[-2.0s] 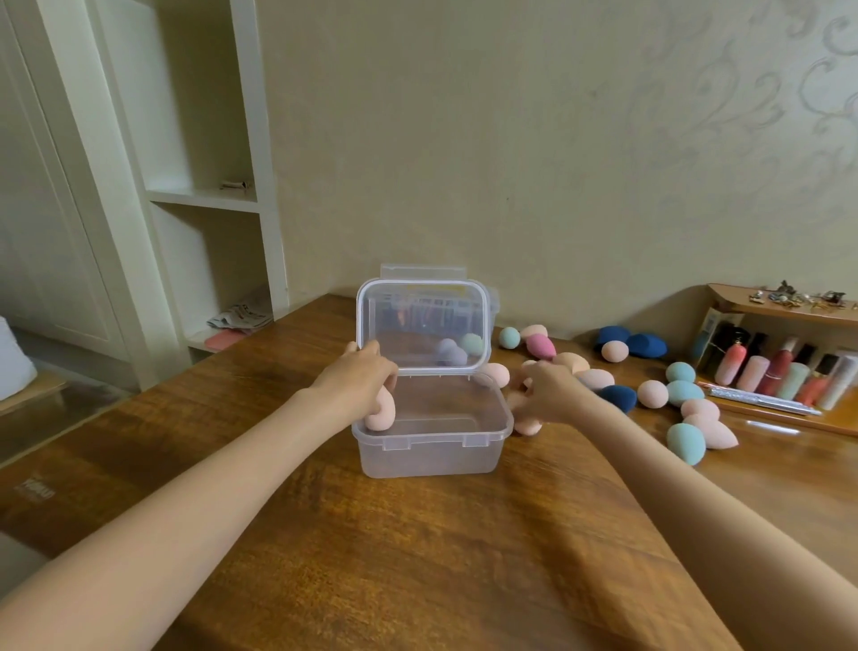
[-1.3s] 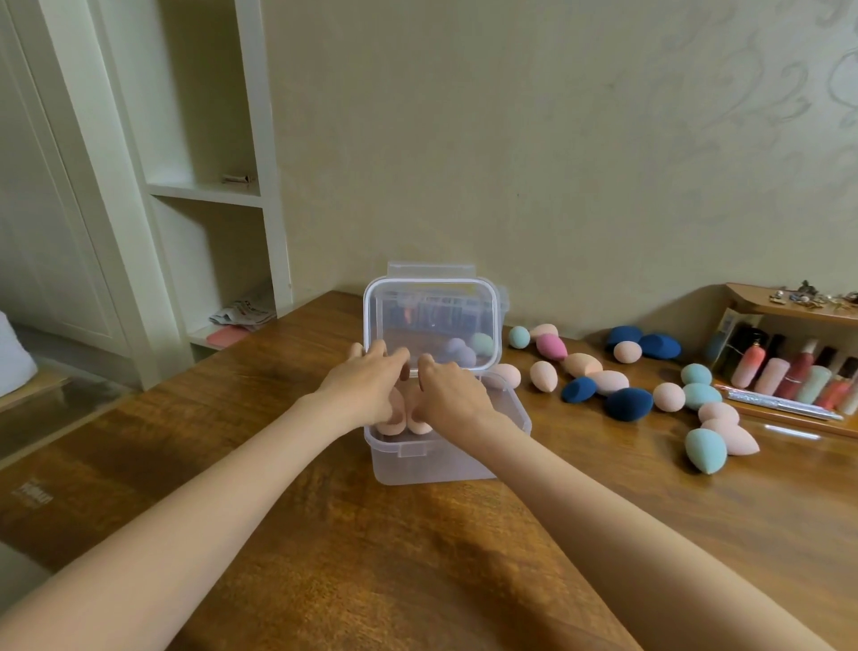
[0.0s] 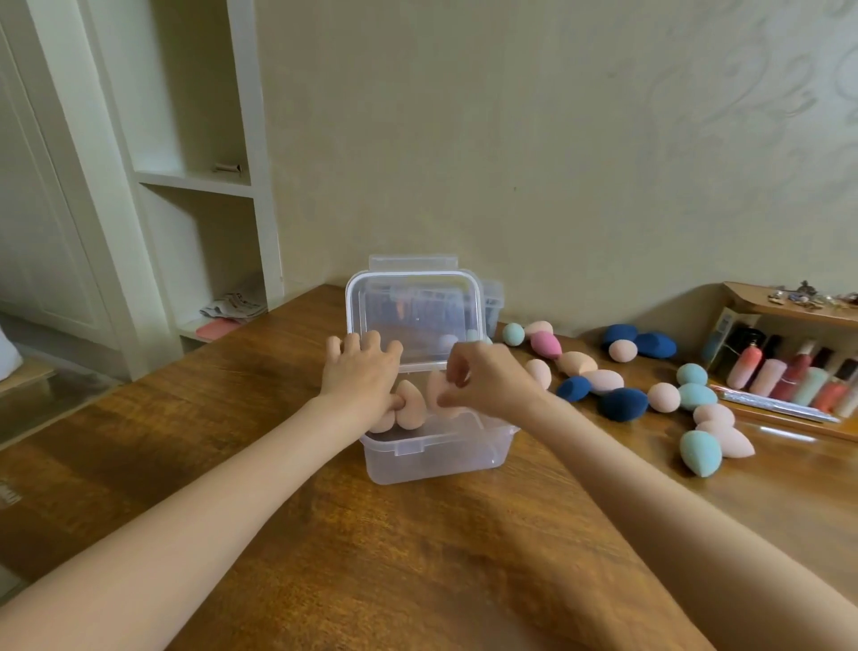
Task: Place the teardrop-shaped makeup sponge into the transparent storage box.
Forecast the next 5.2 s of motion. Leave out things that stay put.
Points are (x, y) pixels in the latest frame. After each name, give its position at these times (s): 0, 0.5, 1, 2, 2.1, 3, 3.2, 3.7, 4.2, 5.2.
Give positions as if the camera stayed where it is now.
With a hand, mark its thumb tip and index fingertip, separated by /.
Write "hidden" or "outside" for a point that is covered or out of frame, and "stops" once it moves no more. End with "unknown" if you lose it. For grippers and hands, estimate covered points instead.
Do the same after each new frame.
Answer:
pale pink teardrop sponge: (382, 417) (375, 412) (362, 398) (391, 410) (391, 410) (394, 414) (394, 413) (423, 415) hidden hidden
pale peach teardrop sponge: (409, 405) (404, 402) (389, 389) (419, 399) (420, 400) (420, 401) (419, 401) (450, 405) hidden hidden
light pink teardrop sponge: (441, 393) (430, 395) (416, 382) (443, 394) (445, 393) (447, 395) (447, 395) (478, 399) hidden hidden
lavender sponge: (449, 345) (449, 345) (449, 345) (481, 389) (475, 389) (531, 398) stops
mint green sponge: (475, 340) (475, 340) (475, 340) hidden hidden (480, 341) (485, 343) (507, 352) (466, 408) (453, 420)
soft pink teardrop sponge: (536, 375) (536, 375) (536, 375) (536, 375) (536, 375) (536, 375) (536, 375) (536, 375) (536, 375) (480, 400)
left hand: (405, 381)/(395, 348) (395, 376)/(435, 357) (385, 366)/(420, 349) (409, 377)/(449, 362) (409, 377)/(449, 362) (407, 375)/(470, 351) (404, 377)/(469, 352) (437, 382)/(494, 361) (462, 385)/(494, 363) (452, 404)/(489, 372)
right hand: (437, 397)/(449, 380) (429, 393)/(438, 390) (468, 339)/(457, 321) (468, 371)/(473, 365) (470, 366)/(476, 362) (498, 334)/(492, 335) (481, 349)/(480, 349) (504, 339)/(500, 355) (456, 416)/(452, 408) (500, 384)/(492, 391)

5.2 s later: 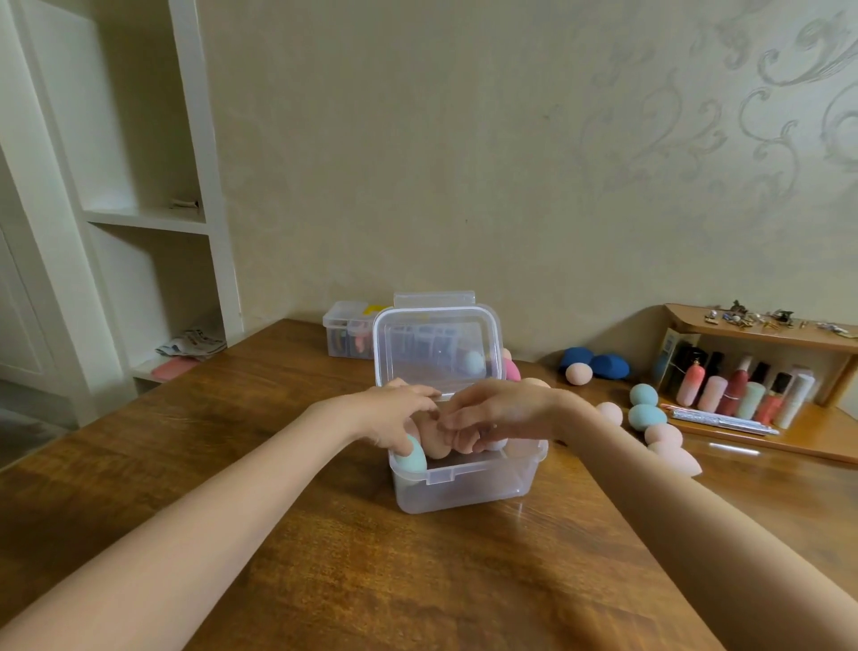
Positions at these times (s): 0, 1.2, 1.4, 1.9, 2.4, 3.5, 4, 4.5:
mint green sponge: (409, 458) (411, 459) (411, 461) (408, 465) (407, 466) (409, 471) (419, 470) (445, 486)
soft pink teardrop sponge: (434, 435) (447, 462) (442, 461) (438, 455) (436, 452) (440, 459) (447, 457) (471, 471)
large navy sponge: (577, 426) (577, 426) (577, 426) (577, 426) (577, 389) (476, 447) (486, 450) (516, 467)
small navy sponge: (539, 419) (539, 419) (539, 419) (539, 419) (539, 419) (539, 419) (659, 553) (609, 446)
left hand: (405, 442)/(443, 406) (401, 449)/(444, 402) (411, 450)/(446, 399) (445, 446)/(450, 409) (441, 444)/(450, 409) (436, 431)/(476, 413) (449, 437)/(485, 418) (479, 450)/(511, 432)
right hand: (450, 419)/(442, 427) (442, 456)/(434, 423) (430, 452)/(432, 438) (506, 381)/(499, 385) (565, 393)/(561, 372) (511, 400)/(514, 386) (637, 548)/(624, 520) (606, 457)/(598, 438)

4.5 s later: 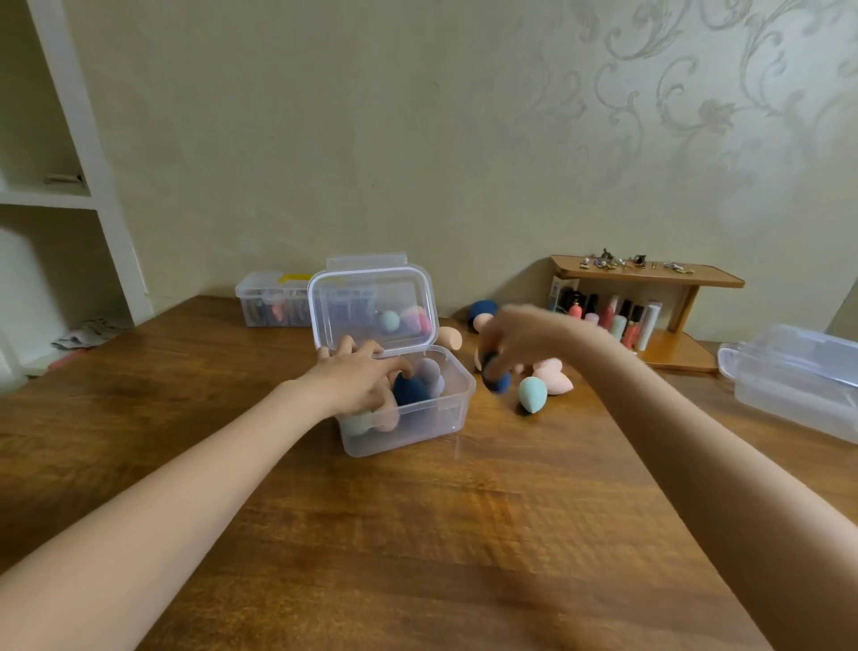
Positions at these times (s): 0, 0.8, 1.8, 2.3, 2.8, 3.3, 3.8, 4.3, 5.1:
soft pink teardrop sponge: (383, 411) (384, 410) hidden hidden hidden (397, 403) (399, 401) (398, 396) (397, 387)
large navy sponge: (409, 392) (407, 389) (426, 385) stops
small navy sponge: (496, 373) (438, 389) (455, 390) stops
blush pink teardrop sponge: hidden hidden (371, 378) (371, 423) (362, 430) (368, 425) stops
mint green teardrop sponge: (532, 393) (532, 393) (532, 393) (532, 393) (532, 393) (532, 393) (495, 329) (404, 394) (401, 415)
left hand: (383, 387)/(412, 370) (374, 386)/(408, 363) (374, 394)/(380, 355) (367, 383)/(396, 359) (361, 385)/(379, 364) (388, 393)/(408, 368) (393, 393)/(403, 376) (385, 381)/(398, 363) (399, 388)/(399, 370)
right hand: (484, 376)/(481, 364) (434, 382)/(435, 377) (374, 360)/(366, 365) (360, 406)/(366, 403) (342, 416)/(362, 417) (490, 357)/(499, 353) (487, 314)/(482, 310) (406, 388)/(388, 388) (410, 362)/(408, 372)

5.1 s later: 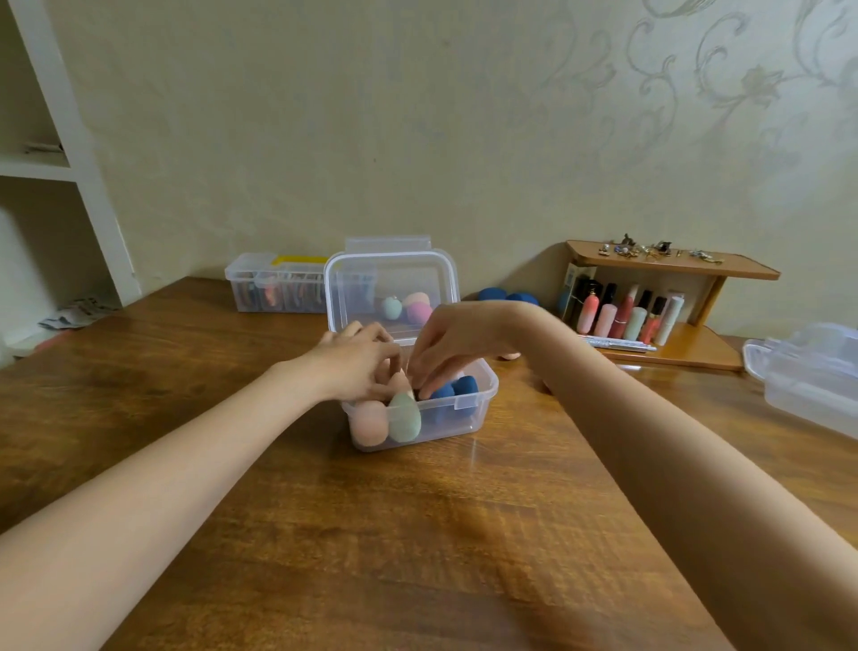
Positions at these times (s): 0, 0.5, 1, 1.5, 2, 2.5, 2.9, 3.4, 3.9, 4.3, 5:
peachy pink egg sponge: (509, 354) (477, 355) (446, 355) (439, 412) (439, 416) (437, 408) (440, 413) stops
pale pink pointed sponge: (567, 378) (567, 378) (567, 378) (563, 378) (560, 378) (557, 378) (511, 309) (474, 401) (470, 417) stops
left hand: (402, 385)/(402, 364) (398, 383)/(401, 365) (399, 382)/(406, 356) (401, 382)/(399, 365) (401, 384)/(400, 369) (436, 369)/(446, 364) (453, 398)/(455, 389) (450, 401)/(449, 405) (432, 386)/(446, 392) (427, 377)/(449, 375) (429, 353)/(447, 354)
right hand: (414, 359)/(412, 368) (496, 351)/(503, 340) (455, 355)/(432, 340) (433, 398)/(430, 392) (427, 401)/(428, 392) (552, 372)/(551, 361) (500, 305)/(494, 291) (461, 389)/(445, 382) (442, 391)/(455, 394) (496, 296)/(494, 304) (520, 341)/(517, 336)

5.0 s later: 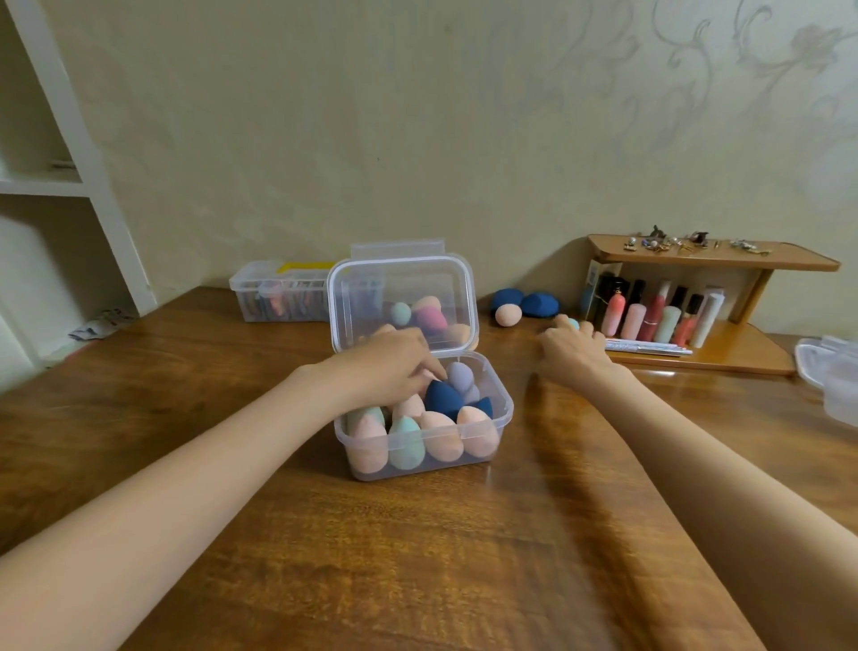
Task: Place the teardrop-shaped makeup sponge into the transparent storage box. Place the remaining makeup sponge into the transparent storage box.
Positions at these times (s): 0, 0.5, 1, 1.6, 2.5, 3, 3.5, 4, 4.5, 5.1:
clear plastic box with hinged lid: (420, 409) (420, 409) (420, 409) (421, 401) (418, 406) (412, 393) (322, 265) (322, 251) stops
second clear plastic box with hinged lid: (834, 376) (834, 376) (834, 376) (834, 376) (834, 376) (834, 376) (834, 376) (834, 376) (834, 376) outside
pale peach teardrop sponge: hidden (391, 392) (391, 392) (391, 392) (378, 388) (371, 385) hidden hidden hidden hidden
large navy sponge: (444, 399) (444, 399) (444, 399) (444, 399) (437, 396) (422, 388) hidden hidden hidden hidden
blush pink teardrop sponge: (367, 446) (367, 446) (367, 446) (367, 446) (361, 458) (350, 442) hidden hidden hidden hidden
mint green teardrop sponge: (406, 443) (406, 443) (406, 443) (406, 443) (399, 454) (387, 439) hidden hidden hidden hidden
left hand: (433, 368)/(454, 367) (372, 410)/(385, 412) (377, 407)/(403, 398) (333, 275)/(334, 282) (389, 439)/(410, 383) (358, 419)/(341, 358) (278, 265)/(269, 237) (323, 245)/(329, 227) (681, 379)/(700, 379) (753, 397)/(767, 389)
right hand: (537, 348)/(534, 342) (446, 397)/(452, 390) (435, 404)/(434, 392) (481, 258)/(486, 272) (462, 433)/(450, 378) (433, 408)/(443, 357) (344, 253)/(346, 238) (386, 255)/(391, 224) (774, 379)/(776, 339) outside

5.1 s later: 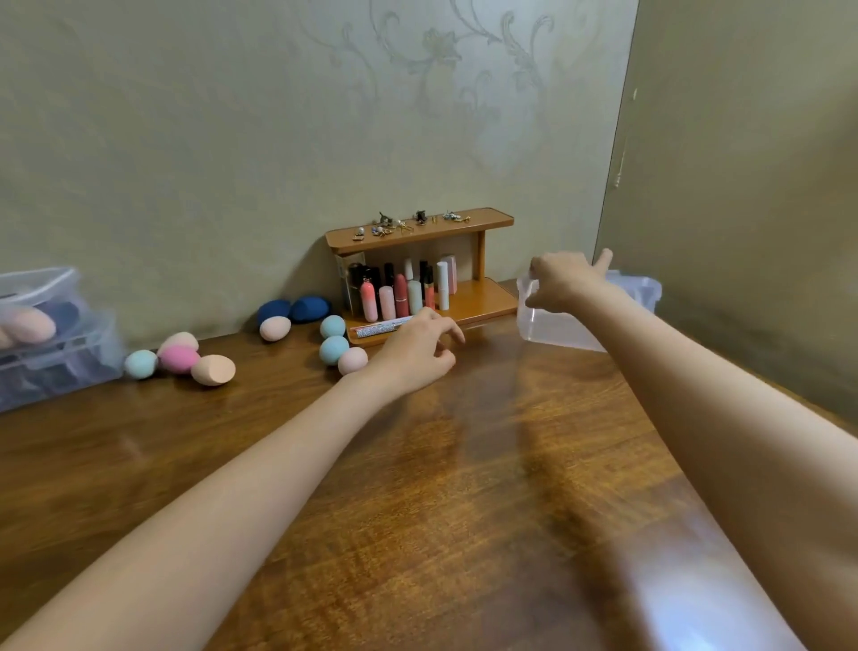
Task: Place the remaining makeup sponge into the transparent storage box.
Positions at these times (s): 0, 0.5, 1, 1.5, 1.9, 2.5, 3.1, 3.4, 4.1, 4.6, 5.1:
second clear plastic box with hinged lid: (587, 313) (468, 337) outside outside outside outside outside stops
small mint green sponge: (141, 364) (141, 364) (141, 364) (141, 364) (149, 346) outside (5, 456) (12, 455) (22, 455) (20, 453) hidden
peach angled-cut sponge: (213, 370) (213, 370) (213, 370) (213, 370) (213, 370) (213, 370) (204, 374) (22, 426) (62, 437) (59, 437) (79, 436)
hot pink sponge: (180, 358) (180, 358) (180, 358) (180, 358) (180, 358) (180, 358) (180, 358) (180, 358) (173, 327) (167, 301) (120, 422)
left hand: (452, 346)/(464, 336) (360, 313)/(372, 293) outside outside outside (2, 447)/(17, 407) outside/(17, 422) outside/(16, 403) (59, 437)/(38, 392) (55, 439)/(36, 395) (76, 431)/(42, 385)
right hand: (534, 292)/(538, 282) (406, 327)/(394, 327) outside (132, 372)/(122, 348) (147, 340)/(139, 326) (16, 452)/outside (188, 364)/(197, 350) (30, 434)/(21, 400) (95, 354)/(99, 354) (163, 298)/(152, 291) (117, 399)/(111, 382)

